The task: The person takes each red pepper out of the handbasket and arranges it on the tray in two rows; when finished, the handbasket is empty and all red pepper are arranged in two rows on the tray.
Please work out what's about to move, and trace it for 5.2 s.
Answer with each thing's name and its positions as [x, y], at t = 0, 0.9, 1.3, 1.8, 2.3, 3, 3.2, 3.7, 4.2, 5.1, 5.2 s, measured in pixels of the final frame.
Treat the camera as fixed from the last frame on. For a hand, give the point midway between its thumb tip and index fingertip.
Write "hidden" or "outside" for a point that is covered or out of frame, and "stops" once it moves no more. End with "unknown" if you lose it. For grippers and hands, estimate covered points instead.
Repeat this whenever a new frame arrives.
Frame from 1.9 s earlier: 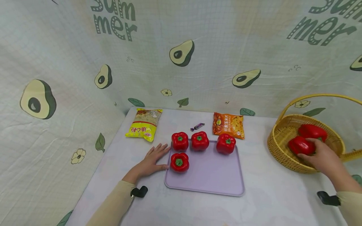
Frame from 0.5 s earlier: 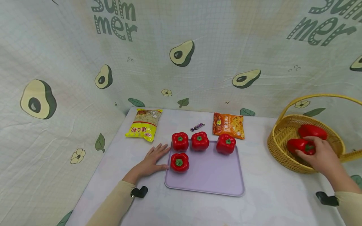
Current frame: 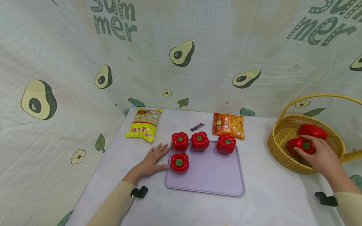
red bell pepper: [300, 147] [300, 147] [301, 147] [302, 146] [301, 147] [293, 148] [290, 150] [274, 156] [261, 158] [240, 163] [238, 164]
right hand: [305, 144] [303, 145] [304, 145] [304, 145] [302, 146] [292, 148] [287, 150] [273, 157] [259, 160] [237, 165] [235, 165]

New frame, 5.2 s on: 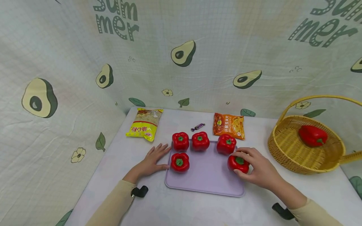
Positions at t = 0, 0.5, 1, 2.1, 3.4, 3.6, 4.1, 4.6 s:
red bell pepper: [239, 164] [226, 164] [214, 164] [202, 163] stops
right hand: [236, 166] [223, 167] [211, 167] [198, 166] [205, 165] [207, 164] [219, 165] [234, 163]

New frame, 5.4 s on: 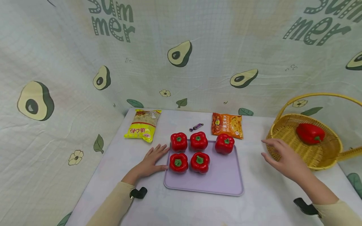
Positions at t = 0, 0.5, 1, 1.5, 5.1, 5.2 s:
red bell pepper: [311, 134] [311, 134] [311, 134] [311, 134] hidden [302, 135]
right hand: [266, 151] [284, 140] [304, 128] [314, 124] unknown

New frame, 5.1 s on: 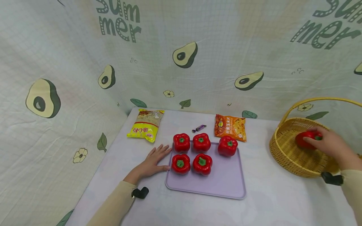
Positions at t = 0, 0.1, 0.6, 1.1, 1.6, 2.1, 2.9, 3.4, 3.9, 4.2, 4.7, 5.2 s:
red bell pepper: hidden [308, 139] [309, 140] [310, 141] [308, 143] [306, 144] [299, 146] [292, 149] [284, 152] [278, 154] [268, 157] [257, 160]

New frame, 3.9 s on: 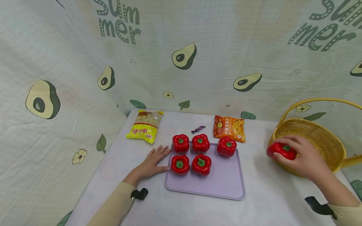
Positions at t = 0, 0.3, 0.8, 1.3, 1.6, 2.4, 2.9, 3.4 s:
red bell pepper: [282, 152] [276, 154] [266, 157] [255, 161] [248, 163] [231, 170] [227, 167] [227, 167]
right hand: [279, 153] [274, 154] [262, 159] [251, 162] [243, 166] [227, 172] [223, 171] [223, 171]

